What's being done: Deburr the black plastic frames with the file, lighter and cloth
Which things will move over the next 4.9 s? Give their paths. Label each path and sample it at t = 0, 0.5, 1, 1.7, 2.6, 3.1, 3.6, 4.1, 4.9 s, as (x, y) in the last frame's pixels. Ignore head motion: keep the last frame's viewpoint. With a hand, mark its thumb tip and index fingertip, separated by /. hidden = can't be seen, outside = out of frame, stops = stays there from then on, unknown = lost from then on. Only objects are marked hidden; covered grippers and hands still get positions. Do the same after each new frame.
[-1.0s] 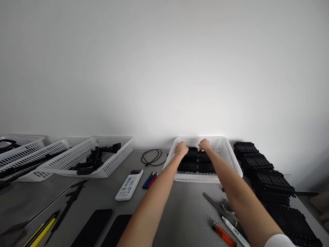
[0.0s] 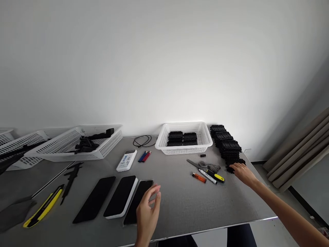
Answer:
black plastic frame: (236, 165) (227, 155) (195, 136) (188, 134) (188, 135) (189, 134) (188, 133) (194, 135) (192, 134)
orange lighter: (199, 178) (199, 178) (199, 178) (195, 175) (207, 133) (207, 133) (203, 137) (188, 147) (192, 143)
left hand: (160, 192)/(161, 187) (167, 185)/(170, 181) (185, 141)/(185, 139) (180, 138)/(178, 135) (178, 137)/(178, 134) (182, 139)/(182, 134) (180, 136)/(179, 134) (183, 142)/(185, 137) (183, 139)/(184, 137)
right hand: (235, 171)/(229, 168) (227, 167)/(218, 162) (196, 149)/(185, 144) (199, 179)/(195, 177) (201, 133)/(202, 137) (199, 132)/(202, 136) (202, 134)/(200, 141) (187, 141)/(187, 147) (194, 138)/(194, 143)

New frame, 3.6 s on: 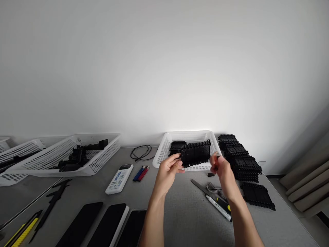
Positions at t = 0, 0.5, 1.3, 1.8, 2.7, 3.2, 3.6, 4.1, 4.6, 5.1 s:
black plastic frame: (195, 153) (203, 156) (200, 155) (195, 155) (202, 156) (195, 148) (200, 160) (198, 160) (199, 157) (200, 157)
orange lighter: (216, 161) (195, 177) (201, 169) (211, 162) (198, 175) (214, 154) (218, 153) (221, 151) (200, 167) (200, 166)
left hand: (184, 160)/(183, 153) (188, 165)/(191, 158) (189, 163)/(189, 157) (184, 162)/(182, 155) (190, 164)/(193, 158) (187, 160)/(185, 152) (189, 162)/(191, 152) (191, 163)/(190, 153) (192, 166)/(193, 155) (192, 168)/(193, 158)
right hand: (215, 158)/(212, 166) (194, 169)/(194, 176) (204, 162)/(203, 169) (215, 156)/(214, 162) (198, 163)/(197, 175) (207, 150)/(211, 155) (208, 151)/(211, 155) (215, 151)/(213, 152) (199, 162)/(200, 170) (201, 163)/(201, 168)

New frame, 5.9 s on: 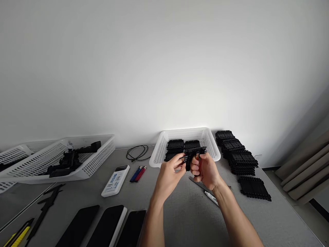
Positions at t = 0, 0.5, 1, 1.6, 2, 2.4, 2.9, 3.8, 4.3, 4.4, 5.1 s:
black plastic frame: (194, 154) (186, 152) (192, 155) (190, 154) (196, 155) (194, 155) (189, 156) (194, 155) (189, 152) (193, 154) (192, 156)
orange lighter: (198, 164) (213, 151) (213, 152) (203, 160) (191, 172) (195, 168) (207, 158) (195, 164) (209, 152) (211, 152) (207, 157)
left hand: (186, 165)/(188, 154) (182, 157)/(179, 151) (181, 158)/(181, 153) (182, 159)/(178, 158) (185, 161)/(182, 161) (184, 161)/(179, 161) (179, 160)/(174, 161) (184, 160)/(181, 160) (187, 163)/(178, 153) (188, 162)/(183, 153) (186, 159)/(185, 151)
right hand: (198, 157)/(198, 163) (203, 152)/(206, 154) (204, 149)/(211, 158) (203, 155)/(202, 167) (189, 166)/(191, 174) (194, 163)/(196, 169) (208, 153)/(209, 160) (194, 161)/(195, 171) (199, 150)/(208, 158) (201, 150)/(208, 157) (205, 155)/(206, 165)

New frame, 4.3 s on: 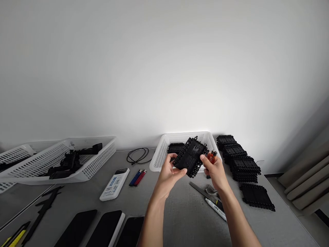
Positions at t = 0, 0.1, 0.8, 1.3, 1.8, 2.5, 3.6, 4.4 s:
black plastic frame: (190, 156) (194, 159) (194, 161) (197, 159) (195, 159) (190, 156) (196, 155) (198, 155)
orange lighter: (211, 158) (213, 157) (209, 163) (198, 168) (202, 167) (213, 160) (220, 155) (194, 172)
left hand: (188, 168)/(179, 157) (190, 168)/(185, 158) (188, 164)/(187, 156) (192, 168)/(193, 159) (189, 166)/(190, 159) (183, 160)/(182, 156) (186, 163)/(183, 156) (188, 165)/(186, 157)
right hand: (201, 155)/(210, 164) (203, 155)/(209, 162) (207, 160)/(207, 170) (198, 166)/(200, 171) (202, 161)/(202, 167) (209, 153)/(211, 162) (213, 154)/(215, 159) (194, 170)/(195, 175)

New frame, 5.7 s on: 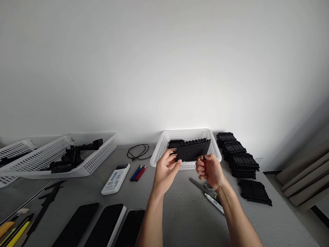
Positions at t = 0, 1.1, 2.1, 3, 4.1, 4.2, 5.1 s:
black plastic frame: (192, 150) (190, 156) (184, 154) (184, 154) (194, 159) (194, 159) (188, 157)
orange lighter: (204, 163) (218, 155) (199, 206) (202, 208) stops
metal file with yellow and black handle: (211, 193) (211, 193) (211, 193) (213, 197) (218, 146) (218, 146) (222, 141)
left hand: (183, 159)/(181, 151) (182, 158)/(178, 150) (176, 160)/(172, 153) (176, 160)/(172, 152) (170, 157)/(171, 147) (174, 156)/(173, 145) (182, 156)/(179, 151)
right hand: (203, 158)/(204, 164) (206, 153)/(209, 157) (213, 210)/(201, 197) (227, 205)/(223, 202) (206, 153)/(211, 156) (207, 153)/(211, 156) (223, 148)/(220, 147)

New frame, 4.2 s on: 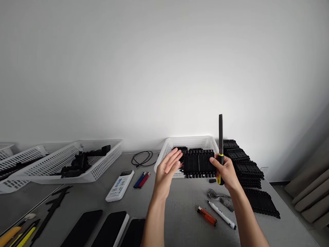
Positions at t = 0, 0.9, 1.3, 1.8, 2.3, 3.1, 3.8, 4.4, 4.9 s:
black plastic frame: (198, 163) (192, 162) (193, 163) (192, 164) (192, 165) (191, 164) (188, 165) (188, 164) (188, 162)
metal file with yellow and black handle: (221, 150) (224, 146) (204, 162) (203, 162) (202, 162) (203, 161) (206, 159) (212, 155) (216, 153)
left hand: (180, 160)/(178, 150) (187, 161)/(183, 156) (188, 161)/(184, 156) (187, 162)/(183, 157) (186, 163)/(182, 157) (186, 162)/(181, 157) (185, 163)/(179, 157) (183, 163)/(175, 155) (183, 162)/(175, 156)
right hand: (210, 158)/(214, 161) (225, 153)/(222, 152) (209, 164)/(219, 171) (208, 163)/(221, 170) (206, 164)/(220, 171) (208, 163)/(220, 172) (210, 161)/(222, 170) (216, 158)/(228, 167) (217, 155)/(228, 166)

